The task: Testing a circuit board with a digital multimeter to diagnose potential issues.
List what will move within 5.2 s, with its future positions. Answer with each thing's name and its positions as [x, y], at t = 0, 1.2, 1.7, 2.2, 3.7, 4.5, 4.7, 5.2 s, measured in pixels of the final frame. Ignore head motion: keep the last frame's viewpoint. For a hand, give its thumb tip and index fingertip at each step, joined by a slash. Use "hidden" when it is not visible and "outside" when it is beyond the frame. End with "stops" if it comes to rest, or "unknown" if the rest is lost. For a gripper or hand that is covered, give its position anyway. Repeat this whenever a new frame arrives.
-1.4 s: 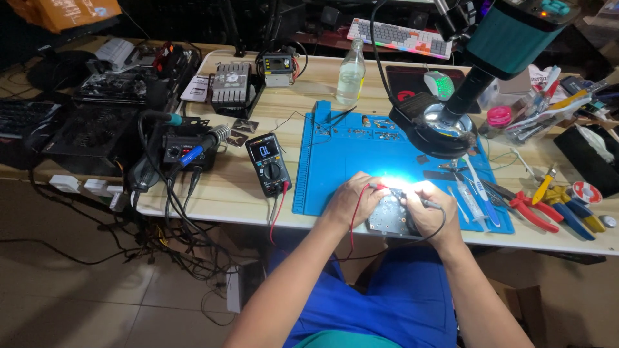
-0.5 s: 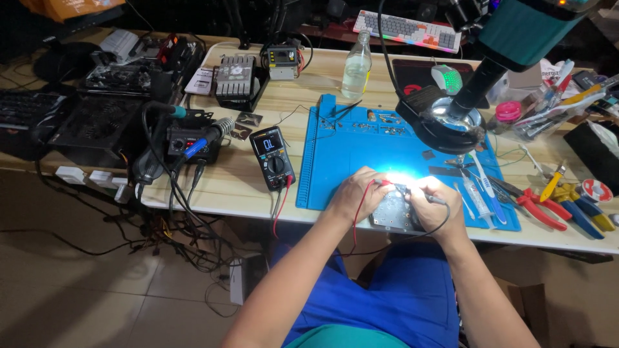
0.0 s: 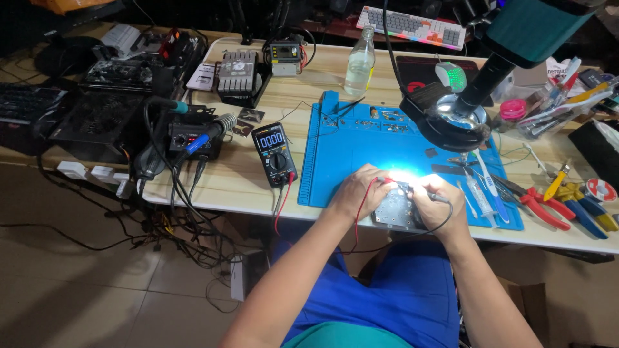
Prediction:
black multimeter probe: [424, 193] [415, 201] [413, 214] [416, 212] [430, 184] [429, 181] [429, 179] [428, 173]
right hand: [415, 188]/[414, 192] [406, 204]/[400, 196] [395, 229]/[400, 198] [396, 227]/[402, 197] [414, 182]/[416, 182] [413, 178]/[416, 183] [414, 177]/[417, 180] [409, 177]/[408, 179]

